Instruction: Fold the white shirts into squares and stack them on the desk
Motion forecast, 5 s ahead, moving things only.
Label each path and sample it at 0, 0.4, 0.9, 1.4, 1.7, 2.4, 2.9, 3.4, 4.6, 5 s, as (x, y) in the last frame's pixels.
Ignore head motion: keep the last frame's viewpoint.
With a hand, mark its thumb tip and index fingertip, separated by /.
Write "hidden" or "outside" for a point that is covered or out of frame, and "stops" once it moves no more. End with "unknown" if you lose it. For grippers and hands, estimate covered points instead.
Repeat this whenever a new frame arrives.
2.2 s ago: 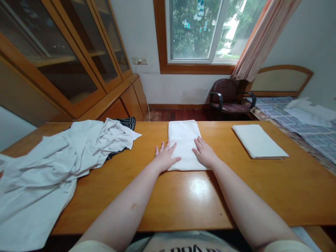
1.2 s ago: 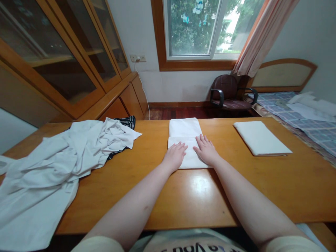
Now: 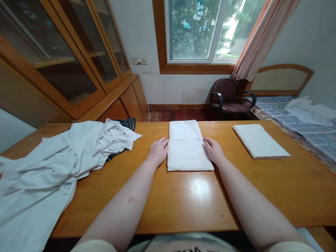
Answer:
folded white shirt: (187, 145) (186, 145) (188, 147) (185, 146) (182, 143) (185, 139) (188, 139) (187, 139) (184, 147) (183, 151)
left hand: (168, 145)/(170, 140) (166, 150)/(172, 145) (171, 153)/(177, 145) (168, 145)/(172, 144) (163, 140)/(165, 143) (163, 139)/(166, 141) (175, 149)/(171, 138) (174, 145)/(168, 135) (168, 147)/(166, 135) (180, 152)/(176, 139)
right hand: (205, 142)/(202, 139) (201, 144)/(199, 144) (201, 145)/(200, 146) (202, 146)/(197, 146) (196, 160)/(191, 147) (198, 145)/(195, 146) (201, 141)/(198, 145) (200, 142)/(199, 143) (199, 146)/(200, 139) (195, 152)/(192, 147)

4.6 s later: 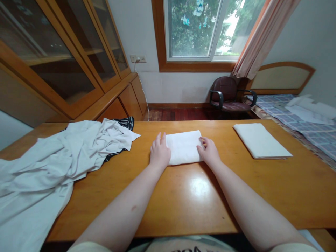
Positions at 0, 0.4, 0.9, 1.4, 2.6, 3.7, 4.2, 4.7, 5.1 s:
folded white shirt: (183, 147) (182, 151) (184, 158) stops
left hand: (167, 147)/(165, 135) (180, 153)/(175, 139) (187, 163)/(180, 145) (189, 161)/(180, 144) (179, 150)/(172, 140) (184, 159)/(176, 145) (178, 156)/(164, 145) (166, 144)/(164, 148) (165, 144)/(164, 148)
right hand: (199, 146)/(200, 138) (195, 152)/(192, 147) (193, 152)/(189, 143) (185, 158)/(186, 145) (187, 151)/(191, 140) (186, 156)/(186, 144) (188, 154)/(191, 142) (201, 143)/(201, 144) (200, 143)/(200, 144)

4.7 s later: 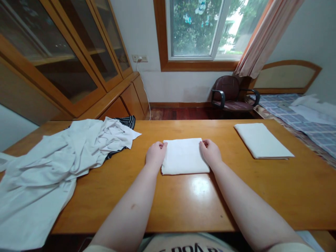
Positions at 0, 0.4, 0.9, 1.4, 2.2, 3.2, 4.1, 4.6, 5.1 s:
folded white shirt: (184, 156) (184, 156) (184, 156) (184, 162) (184, 180) (186, 182) (188, 178) (186, 149) (181, 143)
left hand: (166, 143)/(164, 147) (165, 143)/(164, 146) (167, 144)/(164, 146) (169, 145)/(165, 143) (175, 150)/(174, 145) (178, 148)/(177, 153) (173, 145)/(173, 144) (176, 144)/(178, 141) (170, 143)/(170, 135)
right hand: (201, 142)/(201, 143) (200, 142)/(200, 144) (197, 144)/(200, 136) (197, 146)/(200, 150) (187, 161)/(186, 154) (188, 163)/(186, 151) (191, 163)/(185, 160) (198, 144)/(191, 142) (194, 153)/(188, 150)

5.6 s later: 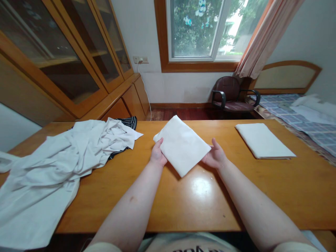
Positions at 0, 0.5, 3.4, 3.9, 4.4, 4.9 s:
folded white shirt: (182, 146) (182, 144) (271, 141) stops
right hand: (209, 140)/(194, 143) (199, 145)/(191, 141) (285, 151)/(293, 150) (286, 147)/(310, 142) (254, 142)/(260, 140) (250, 128)/(259, 125)

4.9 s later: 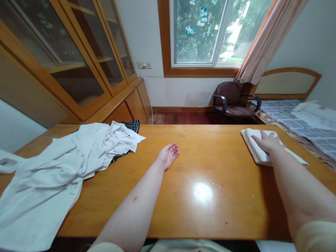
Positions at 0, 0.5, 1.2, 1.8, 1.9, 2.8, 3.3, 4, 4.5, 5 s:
crumpled white shirt: (110, 141) (110, 141) (110, 141) (110, 141) (102, 144) (143, 147) (171, 148) (179, 149) (179, 149) (175, 148)
left hand: (172, 146)/(174, 144) (172, 146)/(175, 144) (172, 146)/(174, 145) (113, 146)/(111, 141) (96, 155)/(80, 153) unknown
right hand: (252, 134)/(260, 131) (252, 134)/(261, 130) (203, 146)/(204, 150) (203, 146)/(205, 151) (203, 146)/(205, 151) (203, 146)/(204, 151) (203, 146)/(204, 151) (198, 150)/(197, 148) (205, 143)/(206, 145) (213, 141)/(213, 139)

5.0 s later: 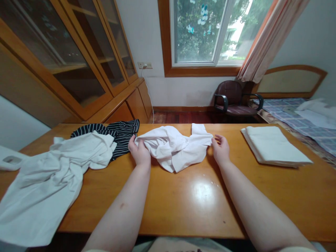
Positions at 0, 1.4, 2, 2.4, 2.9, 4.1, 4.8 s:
crumpled white shirt: (174, 147) (177, 147) (176, 146) (176, 148) (179, 152) (177, 151) (175, 149)
right hand: (212, 139)/(213, 138) (221, 137)/(217, 139) (217, 139)/(219, 137) (194, 160)/(192, 155) (197, 151)/(201, 152) (197, 156)/(200, 150) (205, 154)/(200, 148)

